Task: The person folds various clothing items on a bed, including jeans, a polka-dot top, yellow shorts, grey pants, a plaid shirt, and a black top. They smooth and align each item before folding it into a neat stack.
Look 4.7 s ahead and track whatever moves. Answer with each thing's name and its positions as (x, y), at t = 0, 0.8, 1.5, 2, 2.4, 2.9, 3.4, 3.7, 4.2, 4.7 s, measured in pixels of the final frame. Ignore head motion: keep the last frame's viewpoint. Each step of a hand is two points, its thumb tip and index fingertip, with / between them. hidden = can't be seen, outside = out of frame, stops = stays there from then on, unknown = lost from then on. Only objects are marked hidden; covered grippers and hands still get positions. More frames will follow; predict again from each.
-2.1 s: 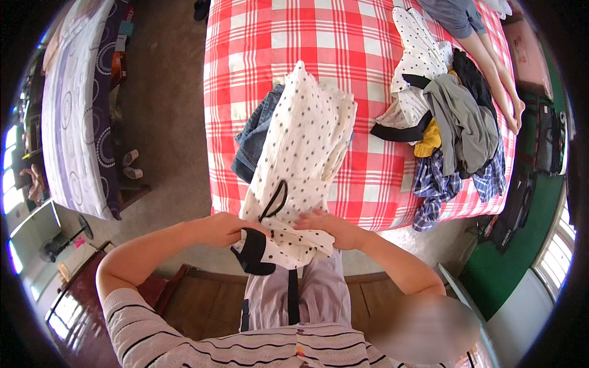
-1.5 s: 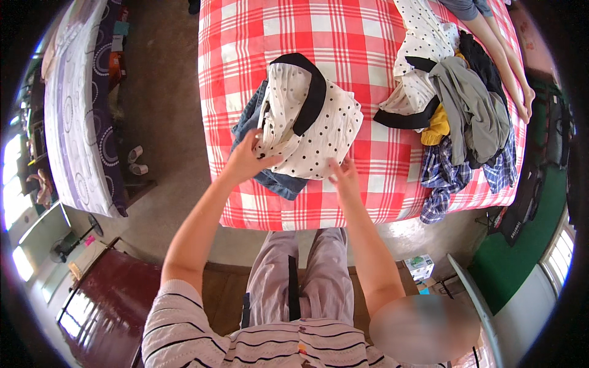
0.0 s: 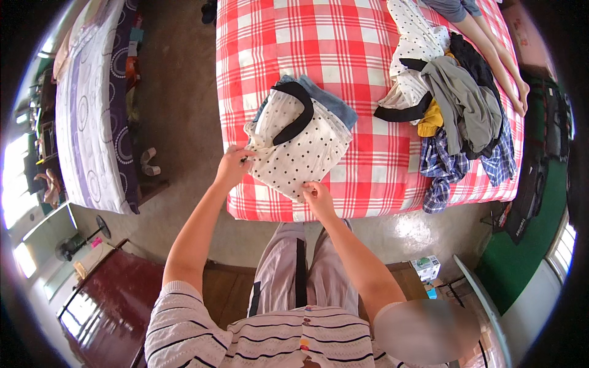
white polka-dot top with black collar: (296, 143) (302, 138) (308, 139) (287, 151) stops
white polka-dot top with black collar: (410, 63) (410, 63) (420, 60) (457, 206) (462, 307) (419, 271) (468, 275) (449, 287) (442, 324) outside
left hand: (249, 162)/(250, 150) (287, 121)/(280, 98) (318, 114)/(316, 94) (430, 185)/(446, 156) (452, 329)/(474, 274) outside/(315, 363) unknown
right hand: (305, 191)/(311, 180) (337, 146)/(354, 129) (400, 113)/(409, 110) (524, 229)/(521, 199) unknown

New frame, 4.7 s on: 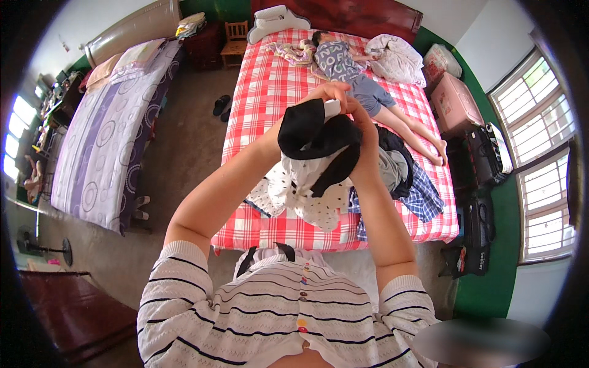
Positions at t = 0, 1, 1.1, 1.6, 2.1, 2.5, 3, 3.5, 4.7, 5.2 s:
white polka-dot top with black collar: (313, 166) (310, 189) (311, 192) (303, 205) (283, 200) (285, 215) (313, 178) (335, 104) (317, 181) (315, 187)
left hand: (336, 121)/(343, 106) (265, 154)/(283, 141) (295, 166)/(312, 135) (290, 201)/(290, 188) (238, 189)/(261, 186) (248, 222)/(273, 219) (235, 173)/(231, 157) (303, 74)/(309, 67) (326, 195)/(332, 203) (283, 218)/(301, 216)
right hand: (333, 124)/(339, 116) (331, 188)/(337, 180) (319, 190)/(323, 183) (311, 218)/(318, 199) (313, 233)/(310, 223) (309, 226)/(301, 219) (373, 183)/(372, 177) (395, 121)/(396, 119) (339, 215)/(346, 209) (331, 225)/(324, 214)

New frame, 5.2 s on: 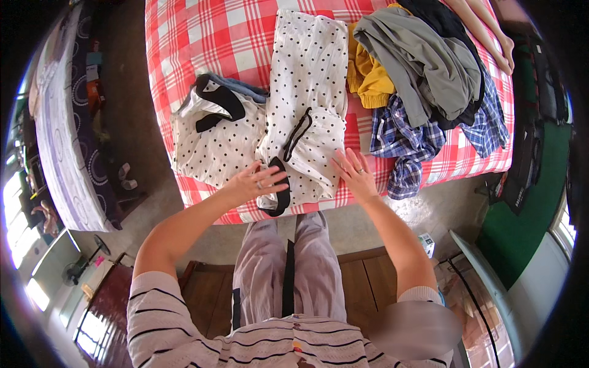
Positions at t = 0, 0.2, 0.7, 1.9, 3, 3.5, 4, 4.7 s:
white polka-dot top with black collar: (306, 115) (307, 110) (306, 178) (235, 121) hidden hidden hidden hidden
left hand: (261, 180)/(289, 178) (276, 172)/(299, 165) (276, 209)/(287, 205) (236, 171)/(217, 131) unknown
right hand: (346, 174)/(332, 159) (338, 162)/(323, 148) (338, 214)/(333, 206) (253, 170)/(264, 150) unknown

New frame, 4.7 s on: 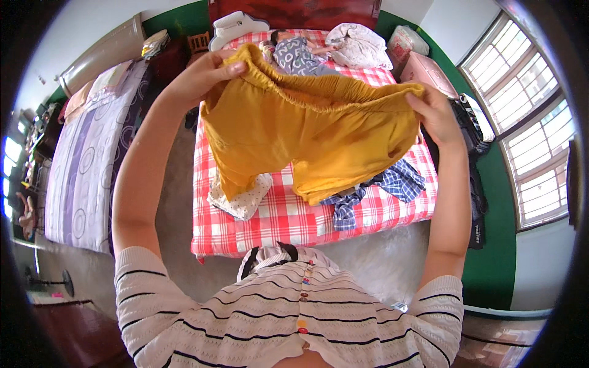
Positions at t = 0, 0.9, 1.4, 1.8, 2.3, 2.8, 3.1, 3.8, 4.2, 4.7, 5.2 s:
yellow pants: (308, 129) (311, 172) (296, 126) (307, 138) (300, 142) (209, 130) (195, 153) (295, 190) (291, 200) (291, 177) (265, 186)
left hand: (242, 64)/(255, 67) (257, 149)/(253, 136) (306, 61)/(294, 58) (316, 84)/(342, 37) (329, 70)/(323, 40) (140, 32)/(139, 6) (111, 101)/(107, 88) (243, 168)/(237, 159) (324, 239)/(326, 220) (337, 223)/(325, 206) (231, 183)/(228, 177)
right hand: (407, 96)/(400, 87) (370, 151)/(372, 145) (334, 70)/(343, 63) (326, 82)/(333, 51) (324, 186)/(334, 168) (290, 205)/(289, 197) (305, 214)/(306, 208) (363, 208)/(365, 203) (377, 217)/(379, 218) (330, 198)/(334, 199) (310, 209)/(313, 207)

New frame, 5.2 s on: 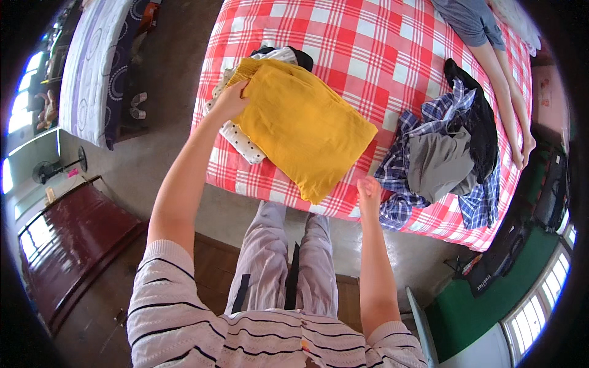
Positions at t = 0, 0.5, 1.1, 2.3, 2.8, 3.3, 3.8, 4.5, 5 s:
yellow pants: (304, 127) (297, 121) (235, 88) (239, 93) (260, 96) (257, 107) stops
grey pants: (440, 164) (440, 164) (440, 164) (440, 164) (440, 164) (440, 163) (536, 196) (409, 183) (328, 325)
left hand: (249, 97)/(248, 83) (281, 107)/(281, 85) (205, 82)/(226, 83) (259, 140)/(245, 109) (253, 133)/(234, 102) (316, 172)/(318, 166) (523, 198)/(549, 159) unknown
right hand: (360, 180)/(366, 176) (340, 174)/(348, 160) (247, 97)/(287, 77) (264, 111)/(261, 89) (267, 95)/(276, 67) (438, 187)/(453, 189) unknown

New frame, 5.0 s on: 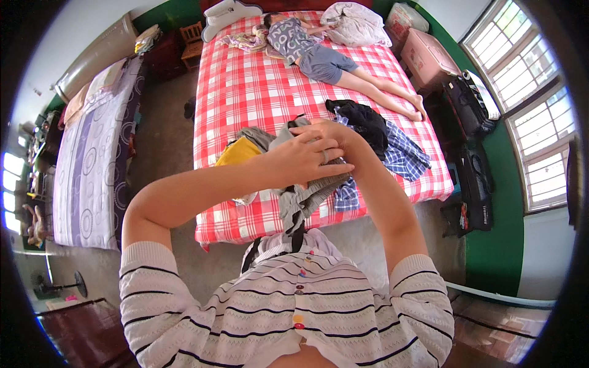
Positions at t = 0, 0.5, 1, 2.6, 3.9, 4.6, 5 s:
grey pants: (304, 189) (319, 122) (396, 54) (325, 134) (198, 92) (169, 105) (169, 137)
left hand: (306, 189)/(351, 171) (342, 98)/(341, 65) outside (331, 93)/(339, 53) unknown
right hand: (298, 127)/(294, 132) (341, 170)/(353, 151) (532, 73)/(529, 61) (348, 93)/(343, 68) (287, 197)/(289, 177) (258, 177)/(267, 152) (271, 203)/(264, 195)

